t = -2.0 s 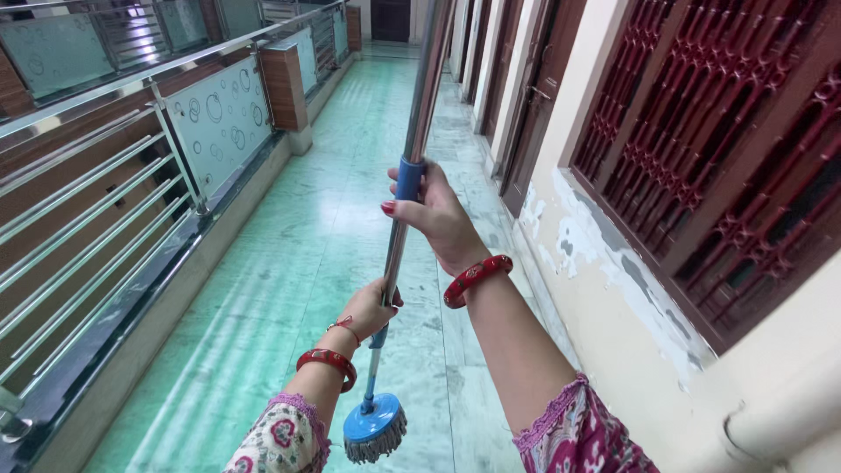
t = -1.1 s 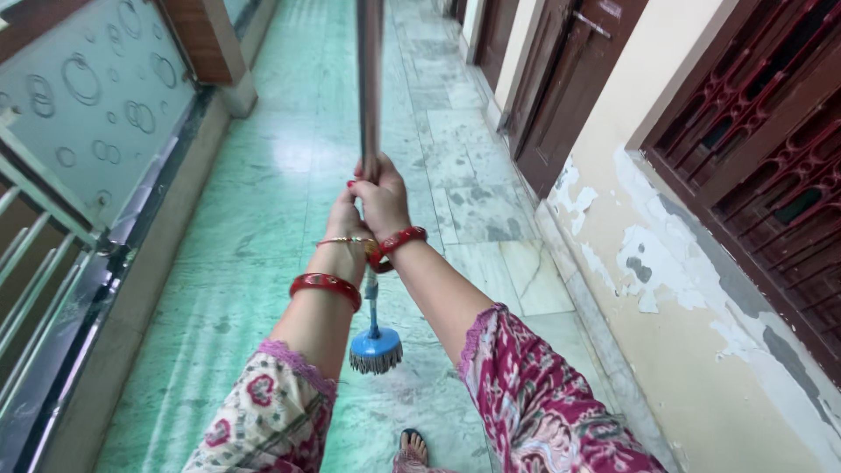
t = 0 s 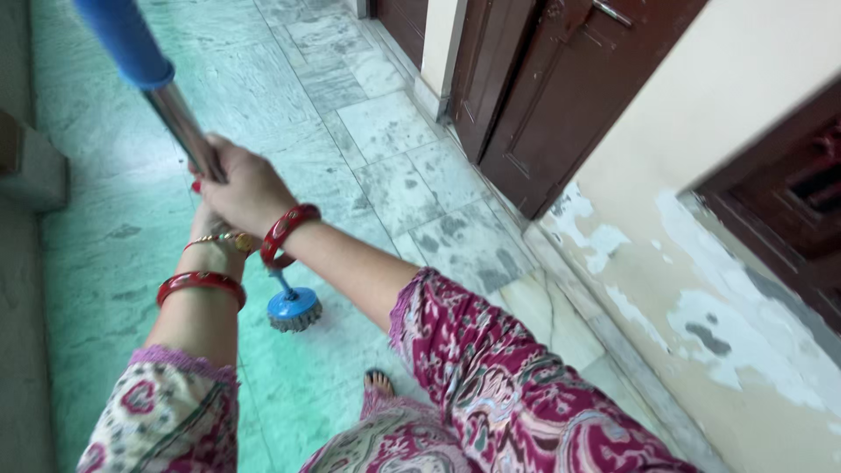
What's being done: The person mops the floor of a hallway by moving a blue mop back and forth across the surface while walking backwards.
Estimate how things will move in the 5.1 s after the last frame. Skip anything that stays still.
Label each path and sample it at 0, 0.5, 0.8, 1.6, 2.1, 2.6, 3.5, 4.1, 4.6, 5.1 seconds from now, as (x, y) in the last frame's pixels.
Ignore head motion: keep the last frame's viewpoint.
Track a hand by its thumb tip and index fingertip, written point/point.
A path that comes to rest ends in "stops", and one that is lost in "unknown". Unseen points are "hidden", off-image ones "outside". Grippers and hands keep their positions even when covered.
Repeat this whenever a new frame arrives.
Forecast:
blue spin mop with steel handle: (239, 217) (245, 242) (255, 226) (175, 144) (210, 123) (220, 187) (130, 237) (193, 208) (290, 182) (289, 178)
left hand: (234, 184)/(244, 185) (217, 199)/(227, 200) (244, 185)/(250, 185) (179, 126)/(180, 126) (209, 120)/(224, 131) (222, 188)/(236, 197) (150, 263)/(164, 256) (199, 232)/(205, 232) (285, 207)/(287, 209) (285, 202)/(288, 207)
right hand: (199, 179)/(195, 163) (210, 216)/(209, 206) (221, 195)/(218, 180) (156, 81)/(136, 99) (183, 88)/(184, 99) (227, 202)/(232, 209) (151, 274)/(158, 272) (208, 244)/(217, 235) (291, 216)/(294, 223) (284, 211)/(291, 209)

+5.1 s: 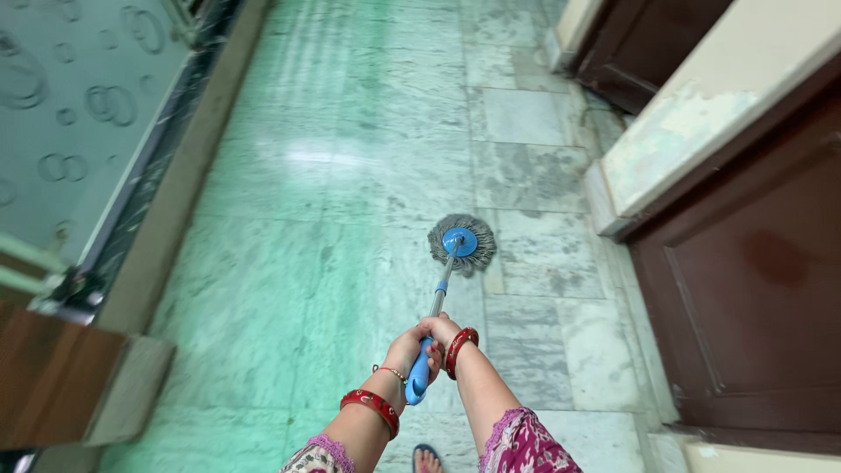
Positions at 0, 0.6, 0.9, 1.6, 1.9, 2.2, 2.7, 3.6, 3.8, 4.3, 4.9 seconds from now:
blue spin mop with steel handle: (442, 286) (279, 273) (241, 285) (373, 277) (447, 301) (455, 305) (335, 286) (308, 285) (356, 302) (486, 344) (466, 329)
left hand: (429, 324)/(432, 338) (279, 320)/(289, 326) (235, 338)/(245, 337) (363, 315)/(367, 326) (430, 330)/(434, 347) (437, 337)/(442, 351) (326, 335)/(336, 344) (319, 321)/(325, 329) (361, 338)/(365, 353) (468, 374)/(470, 391) (443, 362)/(450, 374)
right hand: (421, 324)/(429, 322) (274, 318)/(287, 314) (241, 336)/(264, 314) (361, 310)/(362, 294) (431, 329)/(433, 313) (433, 323)/(439, 338) (323, 330)/(330, 325) (315, 321)/(310, 303) (355, 341)/(354, 319) (465, 370)/(468, 350) (441, 358)/(446, 356)

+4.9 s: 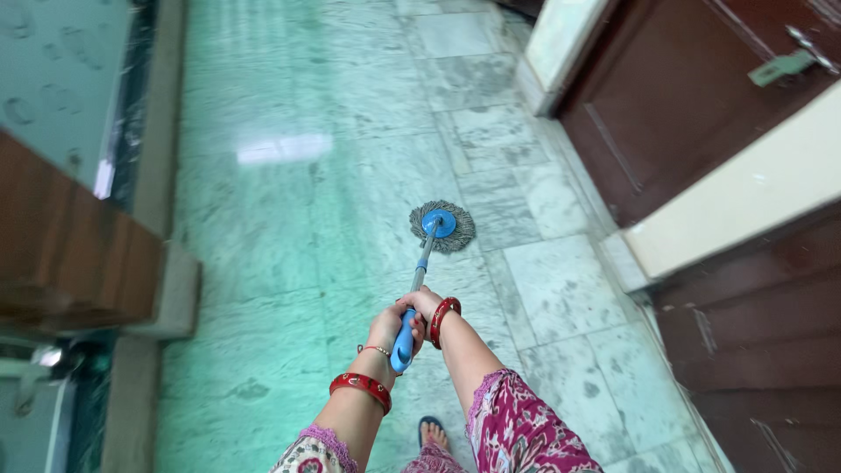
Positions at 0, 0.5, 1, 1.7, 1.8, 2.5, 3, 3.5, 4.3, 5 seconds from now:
blue spin mop with steel handle: (422, 265) (280, 226) (259, 228) (430, 250) (449, 250) (339, 258) (249, 244) (296, 222) (464, 224) (314, 209)
left hand: (405, 299)/(413, 308) (288, 266)/(300, 268) (273, 255)/(282, 266) (420, 284)/(424, 299) (437, 287)/(441, 301) (331, 300)/(340, 307) (254, 287)/(268, 290) (302, 262)/(309, 265) (456, 250)/(463, 262) (310, 250)/(321, 255)
right hand: (404, 297)/(409, 295) (282, 262)/(292, 263) (269, 259)/(263, 250) (417, 282)/(417, 268) (436, 284)/(443, 272) (328, 291)/(333, 291) (250, 283)/(254, 279) (297, 256)/(297, 242) (455, 247)/(460, 255) (306, 246)/(320, 233)

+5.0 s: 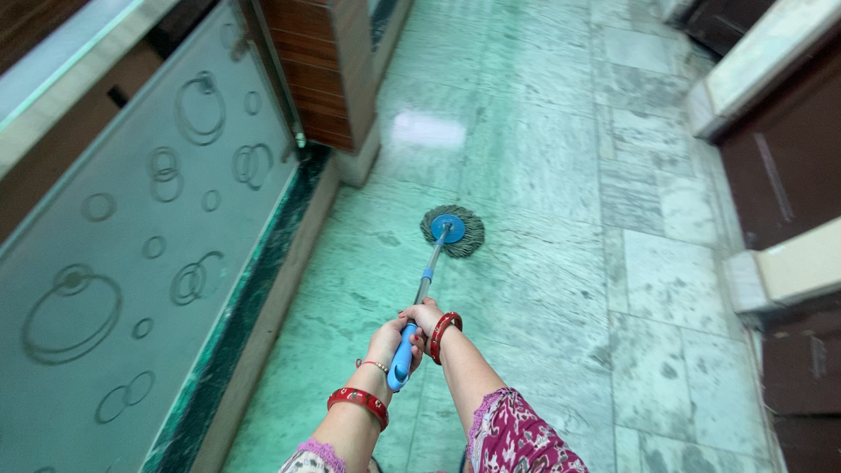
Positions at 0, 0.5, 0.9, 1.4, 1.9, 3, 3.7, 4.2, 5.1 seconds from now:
blue spin mop with steel handle: (427, 275) (351, 284) (394, 283) (500, 292) (563, 313) (359, 281) (364, 262) (383, 263) (392, 276)
left hand: (406, 318)/(416, 330) (353, 332)/(365, 339) (401, 316)/(402, 338) (504, 324)/(494, 341) (541, 331)/(542, 353) (359, 321)/(367, 327) (363, 313)/(368, 314) (388, 317)/(394, 331) (385, 324)/(390, 335)
right hand: (404, 311)/(420, 298) (349, 331)/(360, 308) (399, 314)/(391, 309) (492, 312)/(476, 323) (539, 336)/(532, 344) (352, 318)/(357, 324) (362, 307)/(359, 292) (382, 317)/(375, 300) (381, 319)/(387, 316)

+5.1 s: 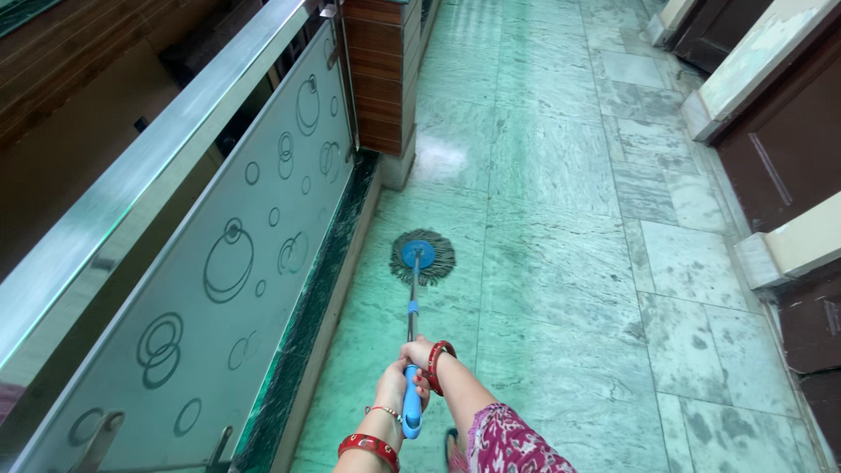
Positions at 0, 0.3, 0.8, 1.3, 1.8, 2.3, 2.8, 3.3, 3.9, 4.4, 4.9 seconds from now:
blue spin mop with steel handle: (413, 307) (376, 312) (454, 310) (526, 324) (492, 325) (398, 319) (383, 330) (481, 324) (588, 354) (543, 340) (404, 329)
left hand: (409, 359)/(416, 370) (375, 365)/(382, 375) (447, 362)/(453, 373) (515, 374)/(520, 391) (481, 381)/(489, 394) (402, 372)/(413, 385) (394, 386)/(403, 396) (478, 372)/(485, 385) (580, 387)/(584, 400) (524, 375)/(530, 391) (392, 382)/(403, 396)
right hand: (404, 353)/(410, 349) (373, 365)/(383, 338) (443, 359)/(442, 336) (510, 370)/(516, 351) (473, 369)/(480, 359) (395, 368)/(401, 354) (388, 382)/(392, 352) (472, 369)/(471, 346) (569, 381)/(570, 366) (513, 364)/(518, 357) (383, 372)/(395, 354)

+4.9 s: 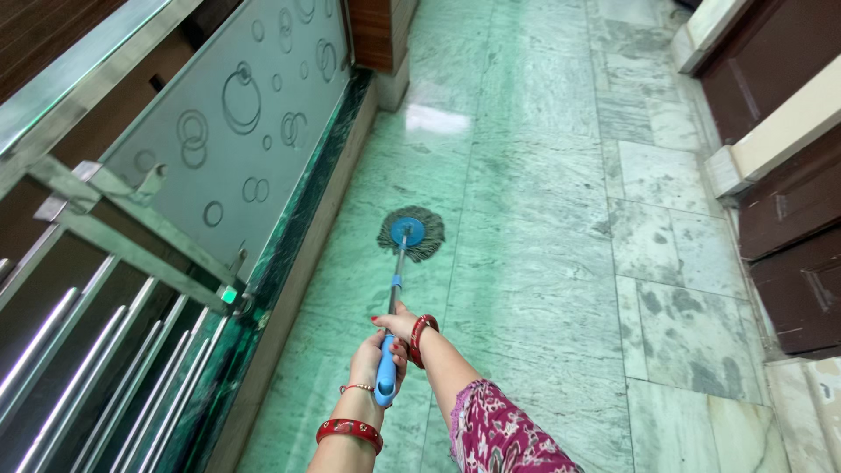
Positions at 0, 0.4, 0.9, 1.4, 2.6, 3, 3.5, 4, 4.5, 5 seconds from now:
blue spin mop with steel handle: (396, 281) (356, 291) (424, 293) (532, 311) (407, 303) (349, 315) (411, 321) (526, 351) (555, 373) (475, 363)
left hand: (384, 329)/(395, 340) (355, 340)/(362, 349) (432, 334)/(433, 349) (523, 348)/(520, 360) (381, 353)/(389, 362) (339, 367)/(348, 371) (404, 371)/(408, 382) (510, 402)/(511, 415) (523, 410)/(528, 432) (443, 407)/(449, 423)
right hand: (376, 320)/(389, 307) (351, 337)/(359, 311) (418, 332)/(419, 311) (507, 339)/(510, 322) (382, 342)/(394, 330) (340, 362)/(353, 331) (399, 362)/(399, 340) (501, 387)/(504, 366) (519, 396)/(519, 395) (442, 393)/(451, 388)

